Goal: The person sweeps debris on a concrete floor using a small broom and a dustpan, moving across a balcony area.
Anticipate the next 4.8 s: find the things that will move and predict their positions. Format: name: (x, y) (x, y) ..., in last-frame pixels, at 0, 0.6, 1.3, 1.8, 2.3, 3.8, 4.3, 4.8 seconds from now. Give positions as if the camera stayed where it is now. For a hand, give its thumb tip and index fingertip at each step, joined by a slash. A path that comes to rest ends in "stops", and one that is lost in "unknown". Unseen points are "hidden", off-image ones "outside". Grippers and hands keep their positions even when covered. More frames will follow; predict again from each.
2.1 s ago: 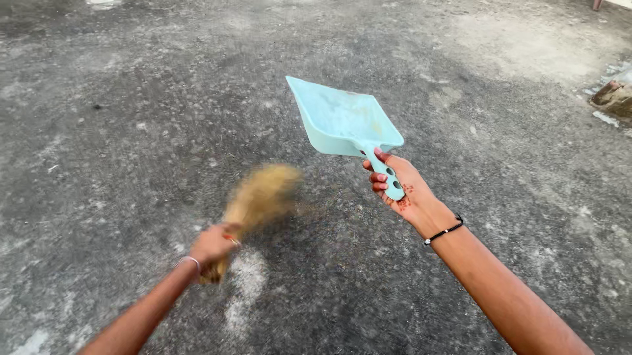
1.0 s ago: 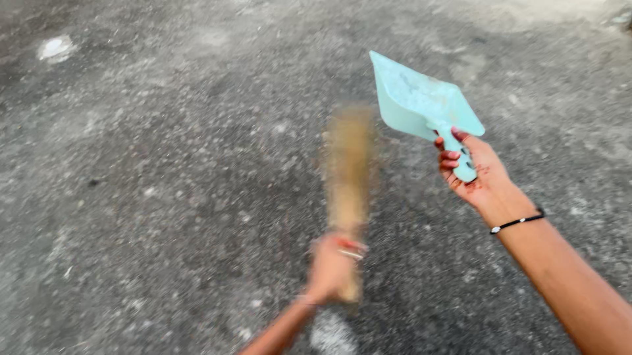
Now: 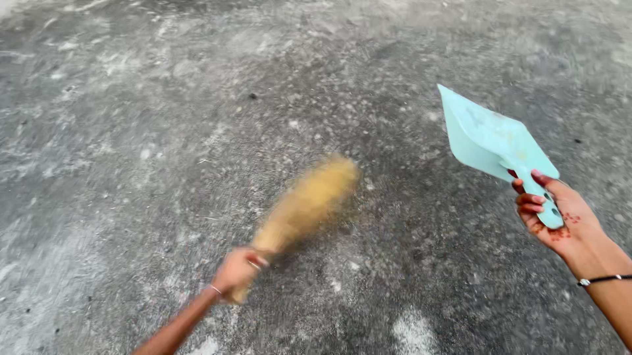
small straw broom: (288, 222) (453, 290) (617, 327) (419, 126) (419, 135) (349, 115) (477, 92) outside
light blue plastic dustpan: (496, 146) (520, 137) outside outside outside (619, 108) outside outside
left hand: (262, 265)/(272, 260) (395, 306)/(409, 299) outside/(601, 342) (432, 165)/(426, 164) (444, 152)/(439, 152) (357, 136)/(353, 138) (478, 126)/(481, 109) (601, 240)/(615, 236)
right hand: (537, 174)/(516, 177) (563, 159)/(541, 163) outside outside outside (631, 124)/(621, 128) outside/(624, 91) outside

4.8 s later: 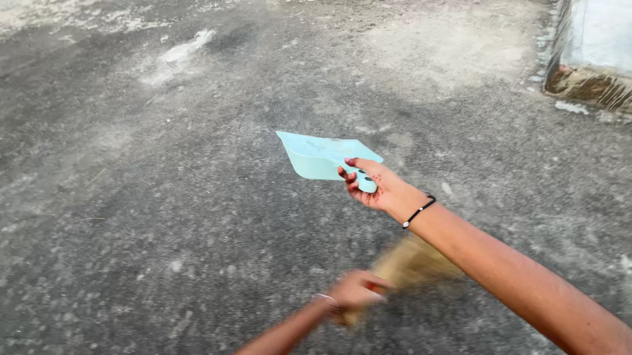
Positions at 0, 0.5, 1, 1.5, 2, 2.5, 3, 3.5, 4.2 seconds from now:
small straw broom: (397, 269) (319, 184) (315, 206) (140, 192) (422, 215) (145, 161) (333, 159) (374, 140) (253, 147)
light blue plastic dustpan: (329, 158) (372, 122) (371, 124) (324, 110) (318, 86) (326, 74) (336, 72) (339, 83) (280, 78)
left hand: (381, 303)/(390, 287) (337, 230)/(338, 224) (314, 237)/(316, 236) (170, 205)/(164, 193) (412, 237)/(419, 233) (180, 179)/(179, 179) (331, 182)/(334, 177) (376, 160)/(380, 156) (250, 184)/(257, 178)
right hand: (349, 160)/(349, 164) (399, 133)/(398, 137) (394, 134)/(393, 141) (344, 118)/(347, 123) (342, 91)/(341, 96) (354, 76)/(352, 84) (366, 71)/(353, 80) (371, 87)/(357, 95) (306, 82)/(300, 90)

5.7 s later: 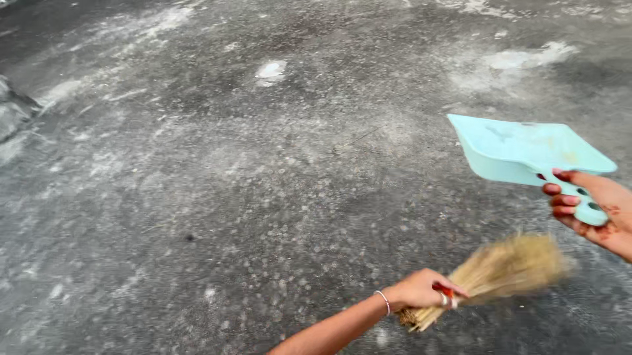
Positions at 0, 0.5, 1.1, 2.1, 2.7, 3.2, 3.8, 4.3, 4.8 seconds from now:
small straw broom: (484, 276) (285, 184) (347, 204) (318, 279) (295, 243) (250, 196) (311, 161) (430, 207) outside
light blue plastic dustpan: (530, 156) (558, 179) (544, 185) (445, 174) (447, 156) (465, 149) (508, 132) (622, 57) outside
left hand: (453, 308)/(465, 296) (312, 204)/(309, 200) (337, 235)/(337, 232) (251, 333)/(260, 317) (273, 305)/(272, 301) (282, 228)/(270, 224) (324, 186)/(319, 182) (447, 249)/(434, 249) (604, 266)/(588, 252)
right hand: (562, 177)/(553, 182) (618, 214)/(602, 218) (567, 214)/(563, 219) (477, 185)/(461, 188) (482, 171)/(469, 175) (500, 164)/(481, 171) (535, 155)/(527, 160) outside outside

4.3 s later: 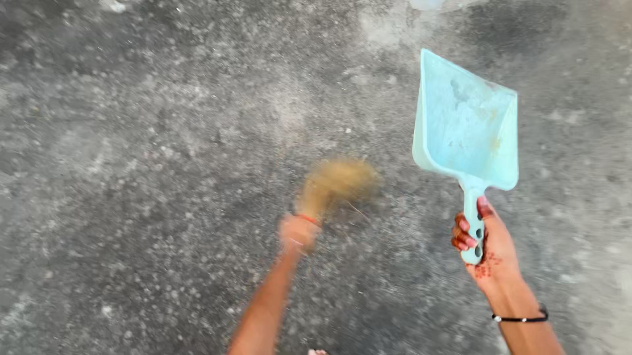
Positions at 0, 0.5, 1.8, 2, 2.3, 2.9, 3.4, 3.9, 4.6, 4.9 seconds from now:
small straw broom: (321, 195) (453, 242) (493, 189) (390, 145) (353, 51) (296, 64) (378, 83) (440, 57) (435, 30) outside
light blue plastic dustpan: (468, 133) (528, 115) (542, 44) (549, 37) (558, 41) (541, 18) outside outside outside outside
left hand: (328, 239)/(320, 234) (424, 265)/(421, 248) (443, 227)/(437, 211) (362, 180)/(345, 168) (384, 98)/(370, 92) (331, 93)/(317, 94) (374, 115)/(367, 117) (414, 92)/(407, 85) (402, 67)/(401, 66) (314, 19)/(304, 29)
right hand: (483, 200)/(468, 195) (531, 184)/(515, 196) (538, 88)/(536, 98) (550, 86)/(548, 93) (553, 89)/(551, 97) (533, 64)/(532, 72) outside/(526, 2) outside outside outside

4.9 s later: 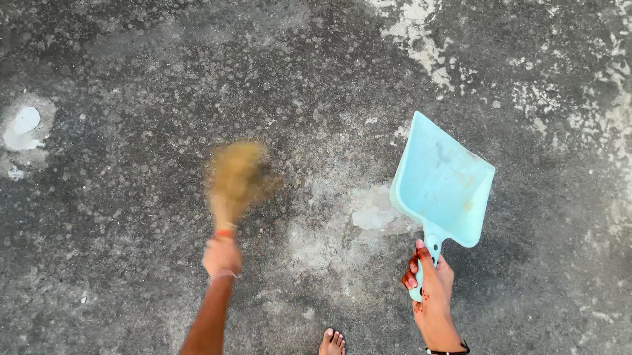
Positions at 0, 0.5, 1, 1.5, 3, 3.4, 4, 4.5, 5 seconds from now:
small straw broom: (228, 200) (348, 212) (347, 162) (210, 153) (375, 99) (273, 16) (228, 7) (394, 47) outside
light blue plastic dustpan: (442, 187) (446, 178) (469, 169) (443, 140) outside outside outside outside outside
left hand: (231, 236)/(219, 243) (309, 255)/(309, 249) (343, 220)/(342, 218) (235, 184)/(232, 179) (350, 116)/(347, 114) (290, 53)/(279, 57) (245, 30)/(241, 43) (363, 52)/(359, 54) outside
right hand: (421, 244)/(419, 255) (425, 234)/(423, 244) (441, 221)/(438, 231) (420, 189)/(418, 199) (429, 22)/(426, 33) (427, 20)/(423, 30) outside outside outside

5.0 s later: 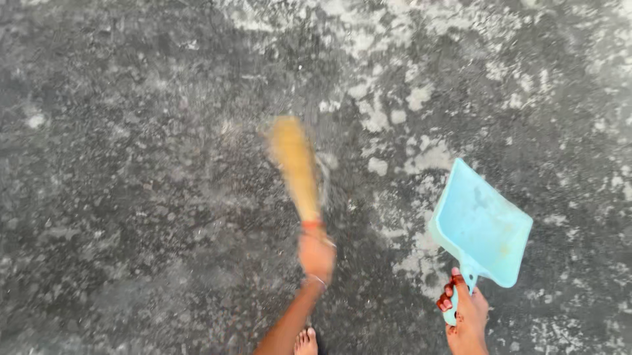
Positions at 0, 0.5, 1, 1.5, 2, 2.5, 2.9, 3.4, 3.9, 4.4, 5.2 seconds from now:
small straw broom: (303, 187) (323, 202) (480, 265) (306, 119) (451, 206) (504, 119) (417, 124) (541, 119) (398, 44) (565, 154) (553, 85)
light blue plastic dustpan: (480, 229) (478, 186) (554, 173) (571, 174) (602, 151) (615, 144) (627, 104) outside outside outside outside
left hand: (324, 238)/(315, 227) (311, 240)/(305, 232) (456, 292)/(464, 286) (341, 144)/(335, 146) (413, 220)/(414, 211) (489, 157)/(490, 152) (429, 172)/(430, 167) (515, 163)/(512, 164) (418, 86)/(407, 81) (531, 164)/(542, 160) (528, 109)/(527, 106)
right hand: (456, 271)/(451, 278) (461, 228)/(458, 238) (530, 213)/(527, 221) (550, 211)/(546, 217) (574, 186)/(569, 195) (588, 175)/(582, 182) (600, 137)/(594, 142) (628, 126)/(620, 132) outside outside outside

